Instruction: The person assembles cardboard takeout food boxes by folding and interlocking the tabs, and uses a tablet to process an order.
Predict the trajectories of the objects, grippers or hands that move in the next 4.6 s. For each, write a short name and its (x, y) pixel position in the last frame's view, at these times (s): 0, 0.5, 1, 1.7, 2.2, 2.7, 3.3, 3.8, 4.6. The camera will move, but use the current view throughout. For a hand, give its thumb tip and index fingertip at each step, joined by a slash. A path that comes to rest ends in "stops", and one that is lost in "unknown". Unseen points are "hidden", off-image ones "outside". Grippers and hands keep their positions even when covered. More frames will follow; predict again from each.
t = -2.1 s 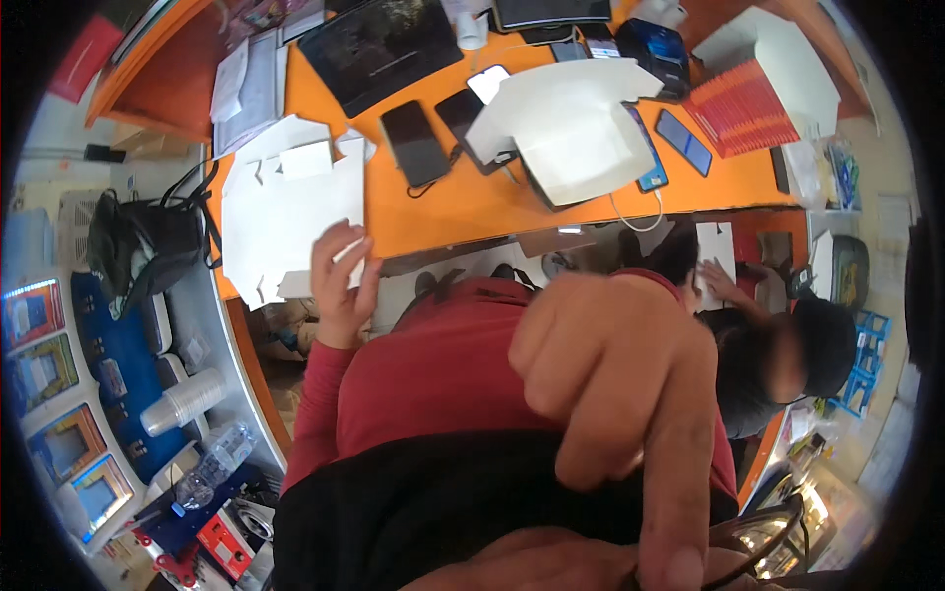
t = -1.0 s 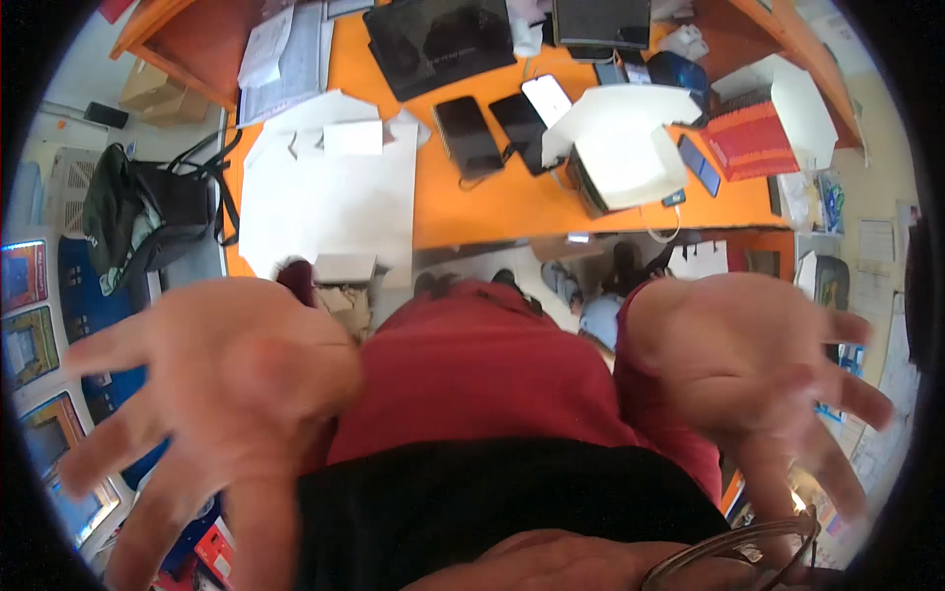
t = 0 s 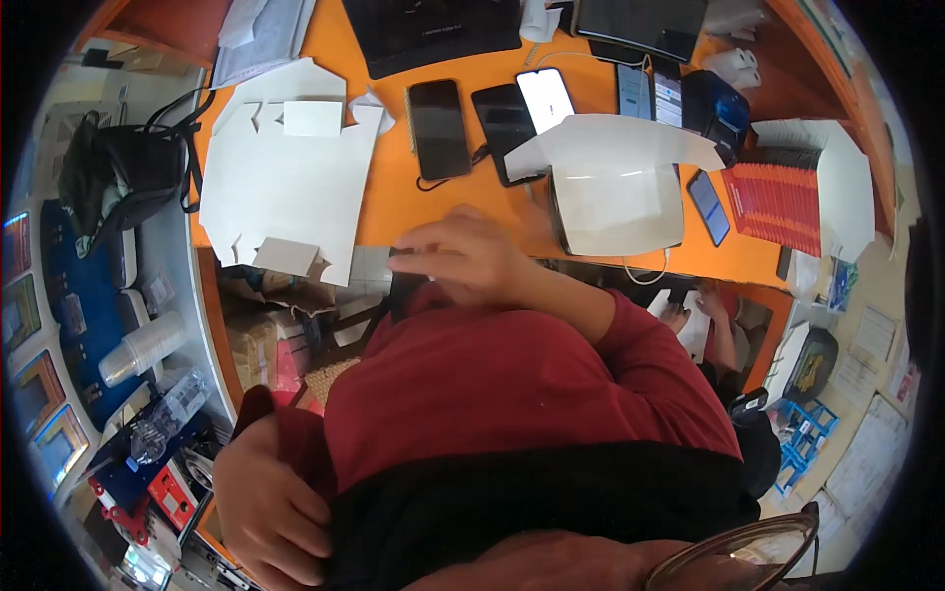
red and green cardboard takeout box with white inside: (285, 180) (285, 180) (285, 180) (276, 186) (281, 183) (254, 246) (249, 242) (185, 276) (209, 250)
left hand: (283, 572)/(291, 566) (140, 457)/(152, 457) (256, 322)/(262, 305) (293, 286)/(293, 274) (303, 285)/(303, 274) (268, 290)/(258, 275) (247, 286)/(255, 284) (154, 311)/(186, 268) (212, 276)/(230, 253)
right hand: (433, 265)/(398, 272) (347, 259)/(324, 254) (285, 276)/(287, 250) (293, 260)/(286, 235) (284, 230)/(291, 228) (275, 290)/(279, 280) (262, 282)/(259, 267) (261, 354)/(212, 289) (245, 284)/(226, 228)

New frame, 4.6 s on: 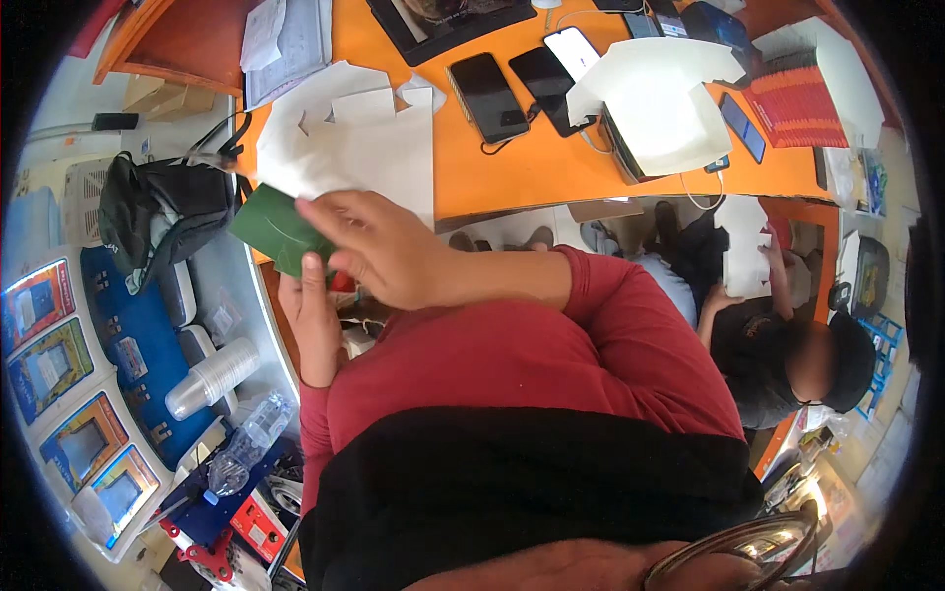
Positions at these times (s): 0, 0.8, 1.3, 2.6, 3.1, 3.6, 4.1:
red and green cardboard takeout box with white inside: (303, 199) (315, 220) (339, 253) (409, 242) (508, 224) (549, 179) (725, 176)
left hand: (295, 254)/(310, 233) (365, 269)/(362, 265) (282, 256)/(257, 233) (339, 362)/(296, 280) (391, 280)/(390, 245) (438, 192)/(444, 155) (685, 286)/(618, 123)
right hand: (338, 247)/(312, 190) (365, 249)/(357, 238) (388, 259)/(382, 178) (469, 204)/(441, 180) (572, 223)/(535, 183) (673, 168)/(626, 150) (754, 280)/(798, 178)

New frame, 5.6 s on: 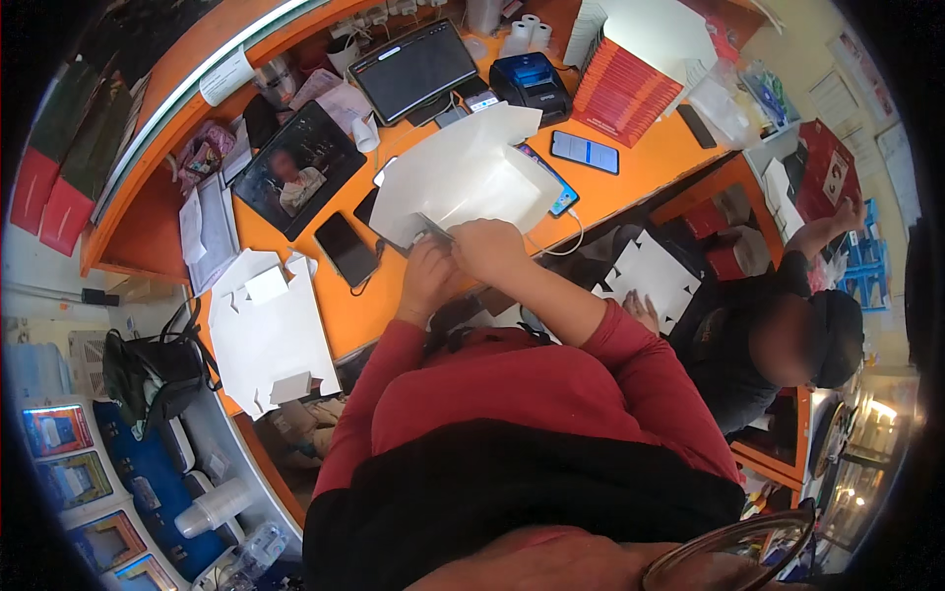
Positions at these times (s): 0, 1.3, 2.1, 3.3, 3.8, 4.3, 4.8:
red and green cardboard takeout box with white inside: (467, 177) (460, 170) (392, 169) stops
red and green cardboard takeout box with white inside: (269, 334) (269, 334) (235, 356) (205, 417) (155, 462) (145, 462) (162, 462)
short stack of nested takeout boxes: (480, 199) (469, 195) (441, 175) stops
left hand: (457, 268)/(455, 259) (412, 302)/(404, 294) (297, 413)/(290, 405) (257, 383)/(266, 381) (205, 403)/(228, 373) (216, 385)/(228, 376) (237, 407)/(248, 398)
right hand: (456, 243)/(462, 241) (513, 167)/(514, 157) (310, 396)/(310, 374) (268, 396)/(266, 388) (249, 388)/(234, 333) (237, 435)/(211, 409) (246, 364)/(225, 331)

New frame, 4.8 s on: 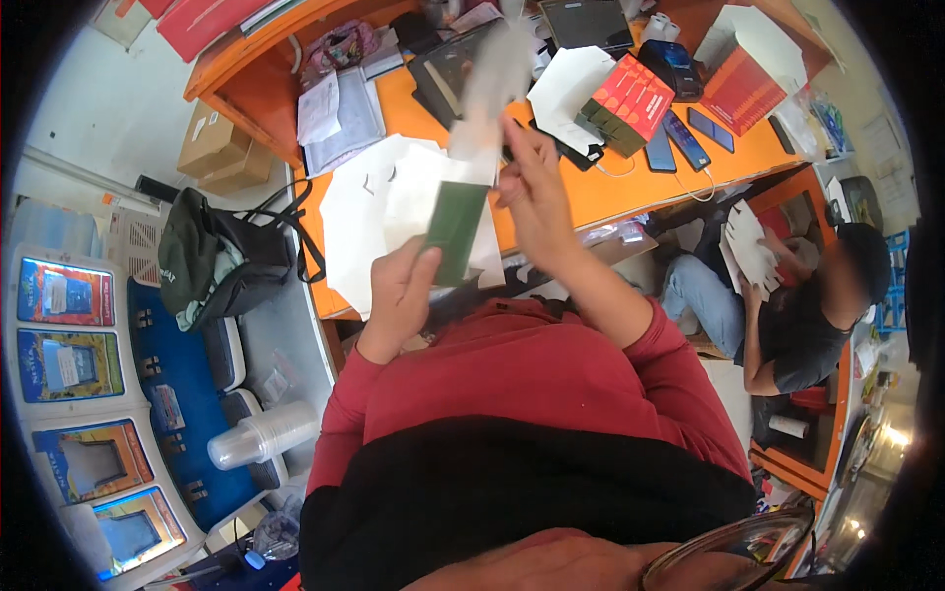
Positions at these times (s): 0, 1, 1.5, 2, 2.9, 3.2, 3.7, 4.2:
red and green cardboard takeout box with white inside: (458, 185) (457, 222) (614, 237) (705, 258) (737, 280) (748, 237) (709, 192) (663, 129)
left hand: (429, 250)/(441, 244) (469, 240)/(457, 202) (518, 226)/(515, 233) (596, 245)/(591, 249) (650, 287)/(642, 291) (696, 292)/(653, 231) (685, 277)/(633, 198) (649, 220)/(612, 155)
right hand: (492, 179)/(488, 130) (531, 235)/(528, 199) (652, 259)/(639, 215) (715, 278)/(706, 231) (740, 292)/(722, 263) (750, 265)/(727, 246) (729, 255)/(714, 234) (699, 222)/(697, 210)

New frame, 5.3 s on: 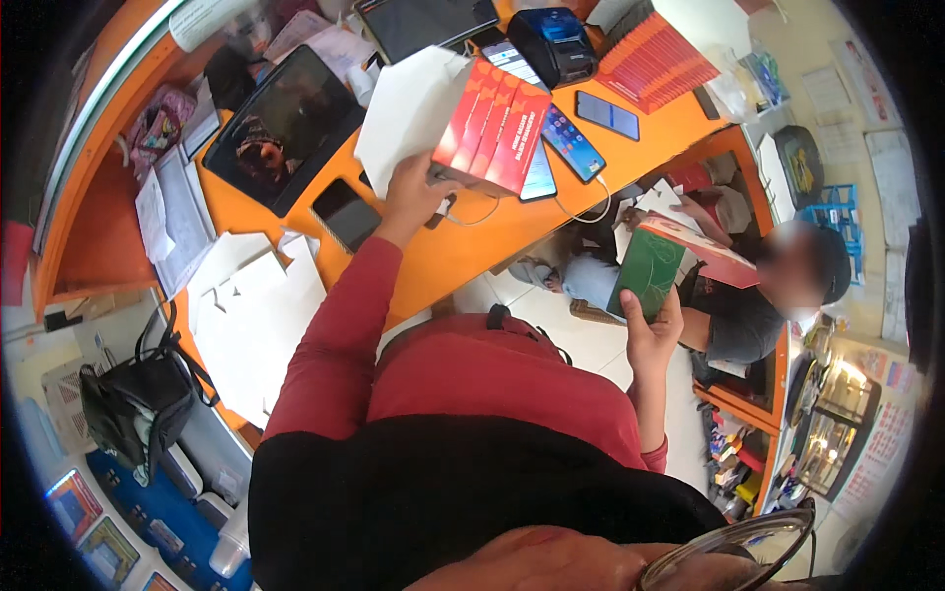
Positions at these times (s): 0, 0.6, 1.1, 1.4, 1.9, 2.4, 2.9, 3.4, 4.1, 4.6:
red and green cardboard takeout box with white inside: (421, 115) (512, 140) hidden hidden hidden hidden hidden hidden hidden hidden
red and green cardboard takeout box with white inside: (676, 254) (670, 216) (534, 146) (526, 155) (508, 151) (513, 133) (529, 126) stops
short stack of nested takeout boxes: (487, 130) (518, 172) (528, 176) (521, 185) (485, 192) (484, 177) (492, 170) (502, 161) stops
left hand: (462, 189)/(432, 145) (489, 214)/(493, 209) (480, 236)/(482, 232) (478, 241)/(481, 238) (473, 229)/(476, 228) (462, 207)/(466, 210) (492, 219)/(495, 206) (528, 304)/(538, 286) (300, 396)/(290, 372) (280, 375)/(283, 366)
right hand: (623, 292)/(639, 271) (592, 267)/(600, 238) (490, 219)/(487, 205) (484, 220)/(486, 212) (541, 155)/(547, 139) (557, 109)/(559, 122) (605, 218)/(603, 208) (582, 309)/(578, 298) (573, 344)/(568, 329) (488, 334)/(487, 312)

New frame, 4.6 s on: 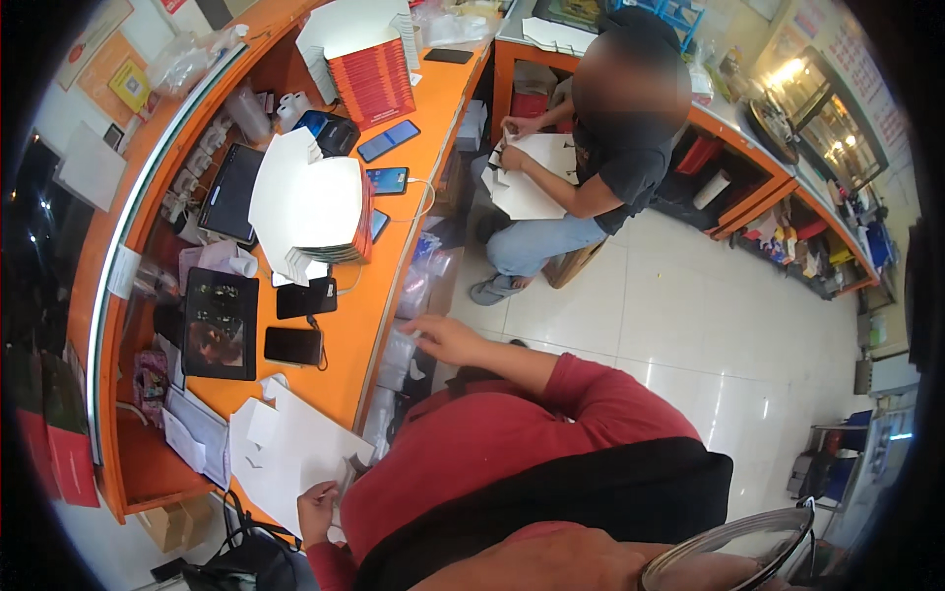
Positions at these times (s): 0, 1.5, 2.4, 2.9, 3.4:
red and green cardboard takeout box with white inside: (295, 458) (299, 458) (279, 440) (257, 440) (276, 404)
left hand: (331, 492)/(330, 484) (306, 481)/(307, 478) (303, 503)/(302, 482) (265, 447)/(271, 432) (305, 459)/(307, 447)
right hand: (420, 342)/(405, 328) (340, 404)/(317, 394) (248, 359)/(246, 342) (301, 467)/(267, 449) (303, 400)/(275, 374)

